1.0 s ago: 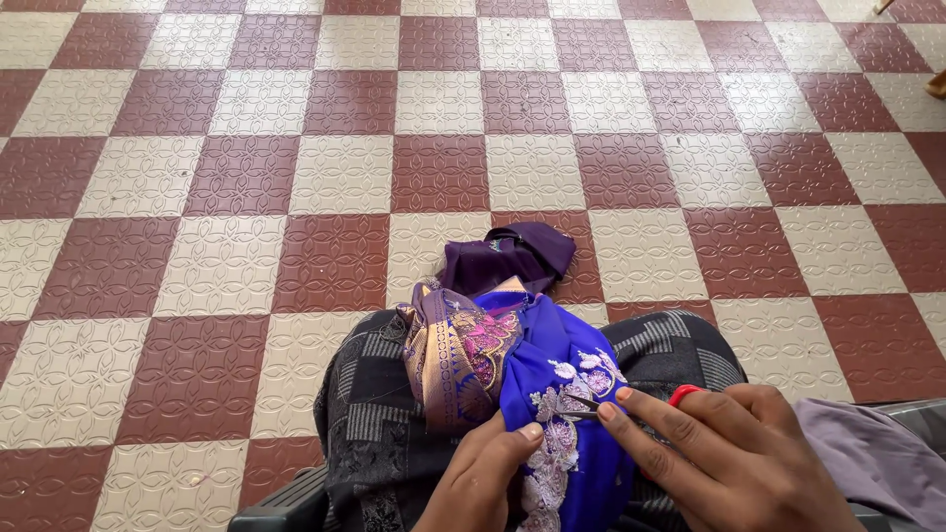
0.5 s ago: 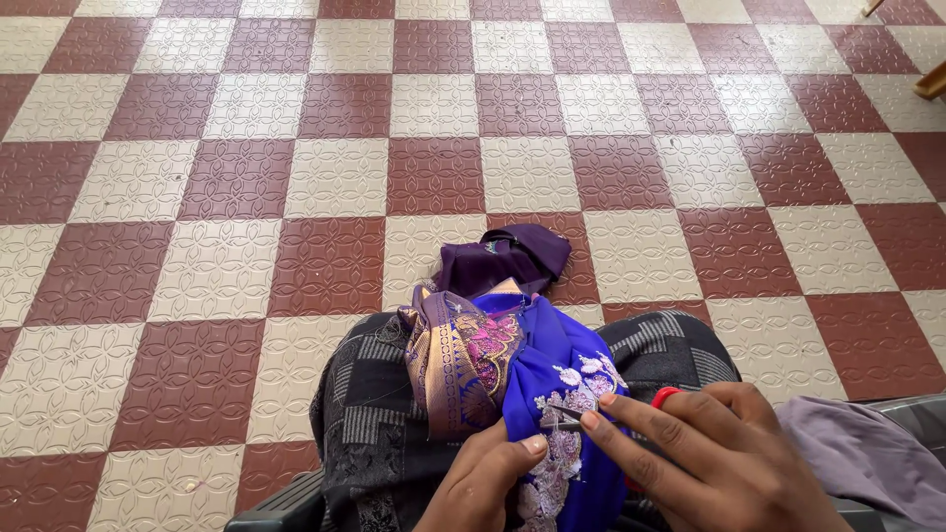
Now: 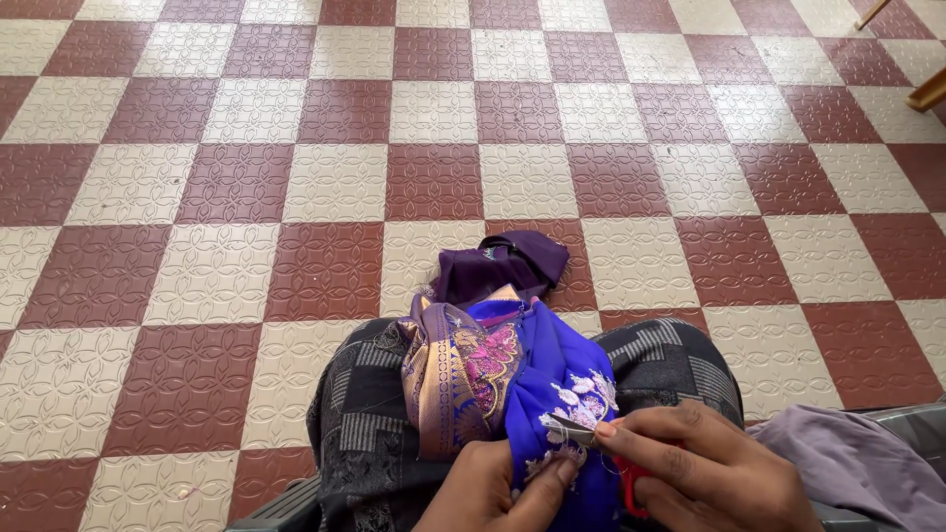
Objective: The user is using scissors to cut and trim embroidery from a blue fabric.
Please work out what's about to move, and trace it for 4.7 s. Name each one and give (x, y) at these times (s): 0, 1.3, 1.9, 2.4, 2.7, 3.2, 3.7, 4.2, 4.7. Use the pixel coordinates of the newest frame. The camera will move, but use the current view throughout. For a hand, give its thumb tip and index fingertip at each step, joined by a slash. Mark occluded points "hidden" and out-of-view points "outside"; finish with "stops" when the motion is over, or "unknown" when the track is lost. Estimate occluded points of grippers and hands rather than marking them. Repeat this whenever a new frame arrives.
red-handled scissors: (600, 442) hidden (622, 473) (618, 480) (617, 485) (760, 405) (612, 492) (779, 402) (645, 466)
blue embroidered fabric with gold and purple border: (526, 387) (515, 385) (519, 385) (516, 387) (515, 387) (519, 388) (517, 391) (517, 391) (508, 379)
left hand: (567, 472)/(584, 455) (554, 473)/(564, 434) (549, 478)/(574, 450) (548, 483)/(571, 454) (544, 480)/(569, 452) (540, 468)/(566, 446) (551, 481)/(562, 457) (541, 478)/(557, 442) (500, 409)/(509, 388)
right hand: (641, 472)/(608, 430) outside/(680, 514) (638, 527)/(604, 446) (637, 519)/(595, 456) (633, 515)/(596, 455) (732, 432)/(745, 371) (640, 521)/(607, 464) (748, 440)/(763, 380) (643, 518)/(644, 511)

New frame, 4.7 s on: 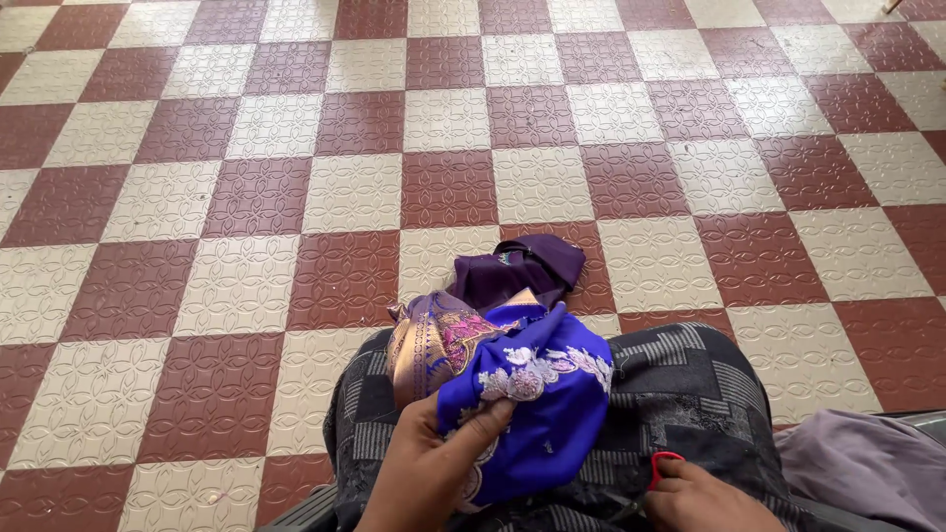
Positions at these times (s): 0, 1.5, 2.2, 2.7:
red-handled scissors: (659, 468) (633, 495) hidden hidden
left hand: (504, 411)/(513, 391) (538, 443)/(540, 399) (521, 417)/(520, 398) (526, 426)/(522, 401)
right hand: (658, 521)/(659, 514) (569, 411)/(549, 404) (551, 450)/(562, 439) (551, 439)/(554, 418)

